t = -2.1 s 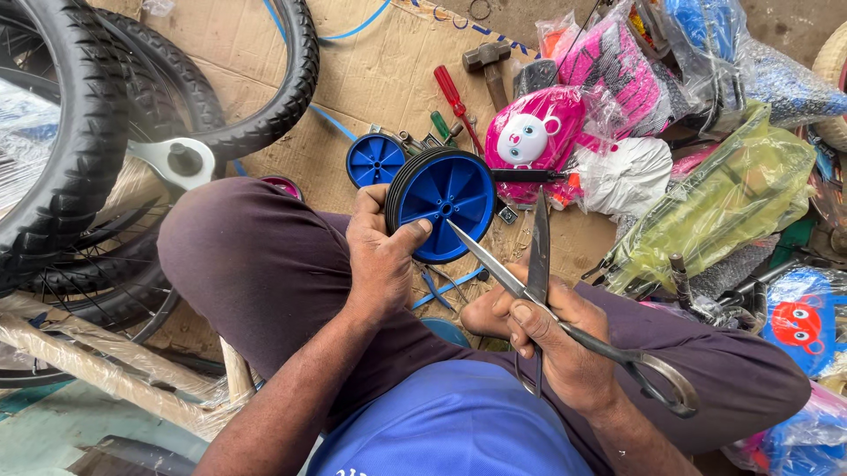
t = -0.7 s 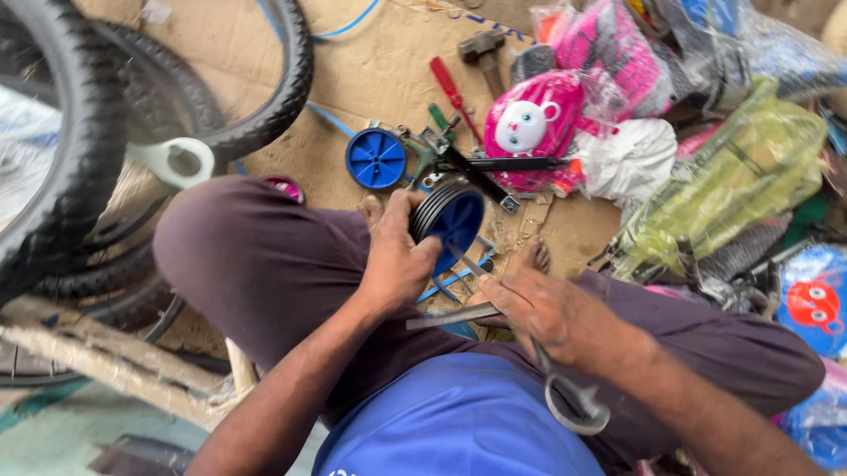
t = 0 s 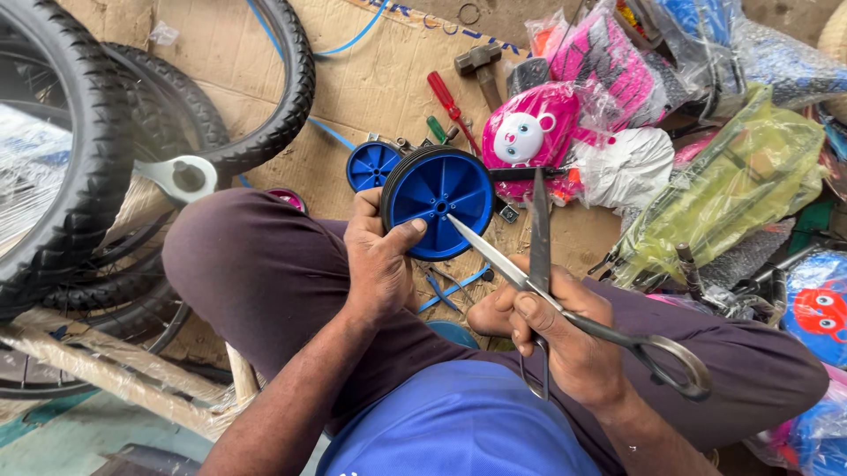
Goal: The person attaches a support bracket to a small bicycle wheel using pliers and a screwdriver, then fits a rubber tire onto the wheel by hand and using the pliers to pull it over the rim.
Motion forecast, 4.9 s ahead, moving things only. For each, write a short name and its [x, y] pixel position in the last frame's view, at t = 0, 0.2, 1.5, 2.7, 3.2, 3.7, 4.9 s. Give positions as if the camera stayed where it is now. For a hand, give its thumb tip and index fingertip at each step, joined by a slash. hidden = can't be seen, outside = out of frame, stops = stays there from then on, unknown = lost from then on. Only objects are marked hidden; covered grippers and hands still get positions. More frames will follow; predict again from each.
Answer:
blue training wheel with black tire: [439, 205] [439, 205] [436, 200] [462, 210] [487, 181] [488, 196] [488, 196]
blue training wheel with black tire: [375, 168] [375, 168] [375, 168] [375, 168] [375, 168] [384, 134] [458, 242]
large metal scissors: [540, 296] [532, 293] [527, 284] [535, 268] [608, 242] [585, 225] [567, 331]
left hand: [418, 222]/[400, 193] [419, 222]/[401, 194] [421, 219]/[400, 194] [448, 240]/[438, 215] [491, 208]/[469, 154] [417, 144]/[360, 123] [389, 239]/[452, 182]
right hand: [531, 299]/[511, 263] [522, 297]/[504, 263] [518, 286]/[497, 252] [522, 277]/[508, 259] [608, 230]/[601, 215] [582, 214]/[570, 205] [558, 331]/[537, 300]

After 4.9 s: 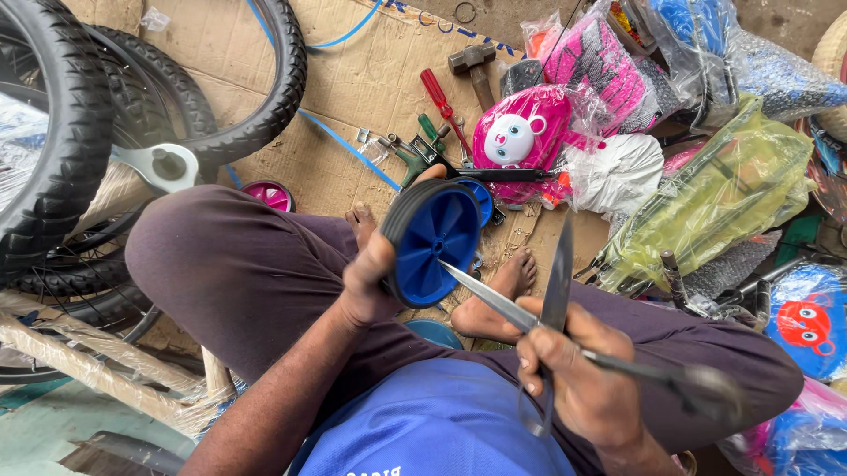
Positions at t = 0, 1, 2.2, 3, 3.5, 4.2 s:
blue training wheel with black tire: [434, 245] [445, 227] [440, 241] [444, 247] [446, 252] [449, 242]
large metal scissors: [549, 336] [587, 327] [563, 323] [558, 322] [551, 330] [572, 341]
left hand: [365, 241]/[436, 183] [362, 184]/[444, 162] [359, 205]/[447, 180] [383, 228]/[453, 183] [411, 234]/[451, 198] [361, 205]/[456, 184]
right hand: [540, 335]/[521, 303] [573, 330]/[565, 291] [547, 330]/[534, 296] [534, 329]/[524, 300] [513, 345]/[511, 317] [553, 346]/[539, 306]

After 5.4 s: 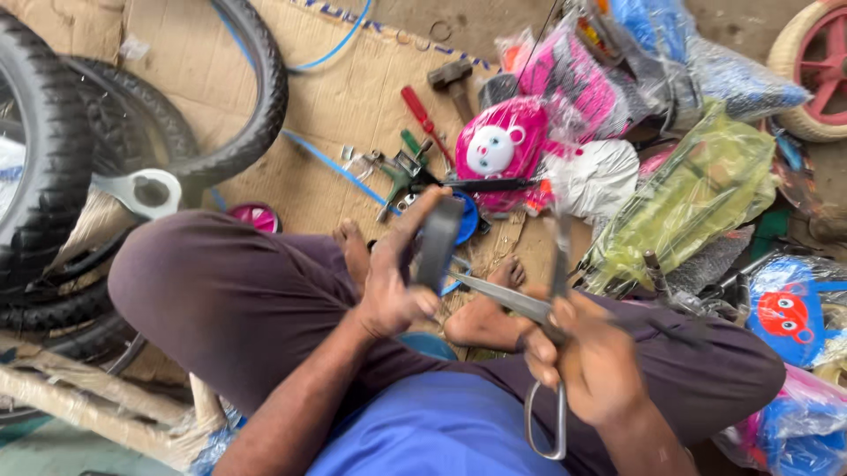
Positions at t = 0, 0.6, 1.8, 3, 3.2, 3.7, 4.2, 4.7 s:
blue training wheel with black tire: [438, 246] [430, 249] [428, 251] [375, 131] [449, 172] [546, 223] [557, 196] [642, 193]
large metal scissors: [556, 316] [562, 320] [557, 326] [585, 207] [586, 198] [560, 204] stops
black metal support bracket: [483, 185] [483, 185] [483, 185] [483, 185] [483, 185] [483, 185] [449, 190] [469, 236]
left hand: [455, 311]/[442, 192] [346, 221]/[446, 185] [339, 221]/[436, 197] [353, 122]/[355, 79] [387, 125]/[432, 119] [519, 191]/[523, 195] [411, 189]/[414, 186] [464, 226]/[449, 210]
right hand: [570, 294]/[531, 294] [559, 324]/[539, 285] [547, 330]/[528, 293] [594, 195]/[572, 192] [599, 180]/[576, 191] [568, 202]/[570, 187] [586, 195]/[597, 177] [648, 190]/[616, 162]

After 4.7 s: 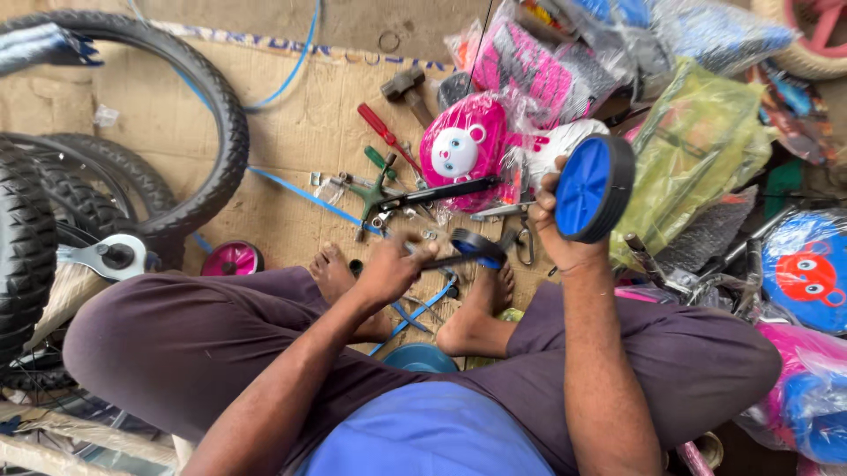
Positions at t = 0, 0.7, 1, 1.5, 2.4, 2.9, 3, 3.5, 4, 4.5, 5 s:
blue training wheel with black tire: [593, 188] [644, 244] [617, 257] [490, 181] [473, 221] [507, 271] [503, 277] [302, 121] [353, 174] [388, 174] [391, 182]
black metal support bracket: [430, 264] [490, 311] [492, 324] [405, 270] [429, 269] [446, 300] [455, 310] [303, 283] [330, 301] [327, 303] [340, 317]
left hand: [429, 253]/[413, 239] [465, 336]/[472, 297] [471, 345]/[476, 303] [415, 285]/[421, 244] [431, 286]/[427, 252] [439, 313]/[454, 268] [453, 325]/[467, 290] [338, 225]/[353, 204] [344, 217]/[392, 238] [396, 207]/[397, 191] [342, 180]/[409, 216]
right hand: [597, 183]/[561, 161] [648, 221]/[602, 191] [628, 233]/[575, 202] [541, 136]/[524, 103] [509, 234]/[486, 156] [536, 272]/[539, 208] [498, 299]/[524, 218] [471, 249]/[473, 242] [433, 249]/[428, 230] [427, 252]/[420, 228] [432, 252]/[433, 236]

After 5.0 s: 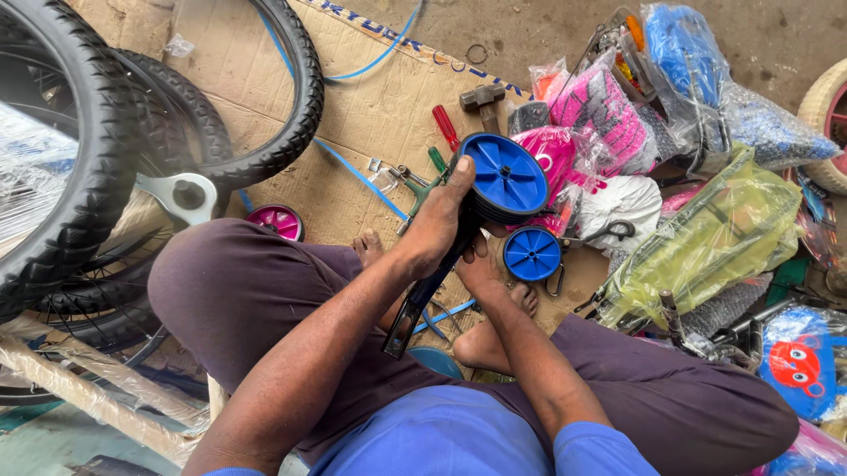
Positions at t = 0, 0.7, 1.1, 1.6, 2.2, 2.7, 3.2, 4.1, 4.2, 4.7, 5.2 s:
blue training wheel with black tire: [502, 176] [471, 143] [475, 146] [497, 198] [496, 204] [484, 155] [492, 199] [518, 257] [519, 258] [514, 261] [528, 213]
black metal support bracket: [426, 288] hidden hidden hidden [368, 272] [376, 241] [362, 262] [383, 257] [383, 257] [381, 258] [373, 273]
small metal washer: hidden hidden hidden [514, 202] [504, 203] [490, 156] [498, 199] hidden hidden hidden hidden
small metal nut: hidden hidden hidden hidden hidden hidden hidden [539, 255] [539, 254] [528, 257] [530, 213]
left hand: [460, 159]/[499, 213] [433, 142]/[456, 186] [430, 142]/[457, 187] [472, 167]/[474, 226] [479, 180]/[465, 233] [454, 144]/[456, 187] [473, 168]/[465, 230] [520, 214]/[491, 261] [520, 216]/[493, 262] [517, 213]/[501, 244] [492, 205]/[495, 229]
right hand: [460, 251]/[464, 236] [471, 255]/[468, 248] [467, 260]/[469, 256] [527, 199]/[528, 188] [508, 201]/[513, 193] [469, 254]/[468, 243] [484, 238]/[489, 228] [541, 253]/[544, 238] [539, 253]/[540, 238] [529, 257]/[525, 246] [626, 224]/[627, 209]

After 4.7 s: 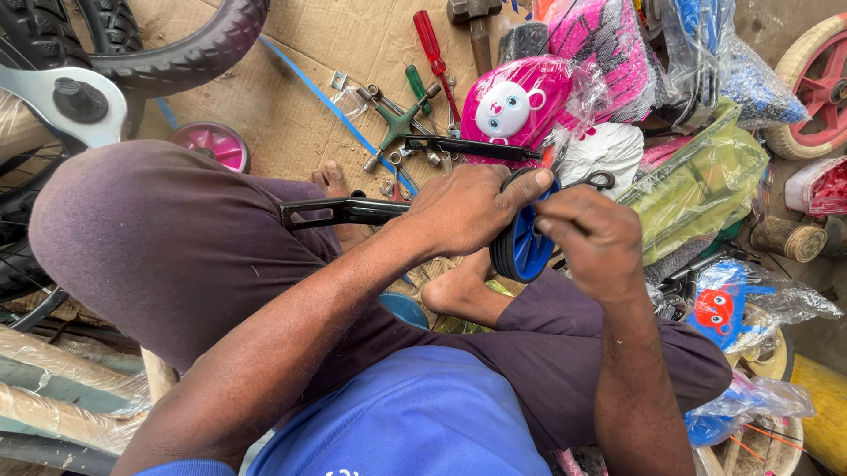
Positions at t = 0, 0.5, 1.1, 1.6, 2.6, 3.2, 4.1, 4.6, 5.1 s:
blue training wheel with black tire: [528, 227] [554, 176] [543, 191] [534, 197] [537, 217] [531, 219] [534, 224] [540, 223] [533, 228]
black metal support bracket: [371, 212] [366, 232] [396, 208] [385, 192] [391, 198] [378, 192] [380, 194] [374, 183] [374, 187]
small metal nut: [540, 222] [557, 176] [551, 195] [548, 204] [544, 220] [539, 221] [541, 226] [546, 228] [538, 230]
left hand: [547, 176]/[508, 203] [518, 163]/[510, 189] [522, 186]/[521, 154] [543, 174]/[493, 180] [530, 218]/[513, 180] [525, 225]/[502, 184] [527, 226]/[500, 193] [525, 231]/[506, 194] [524, 232]/[501, 198]
right hand: [541, 222]/[540, 211] [658, 201]/[663, 183] [549, 212]/[576, 191] [533, 203]/[544, 196] [569, 209]/[568, 206] [546, 211]/[546, 208] [551, 211]/[552, 211] [553, 224]/[559, 222] [540, 227]/[544, 218]

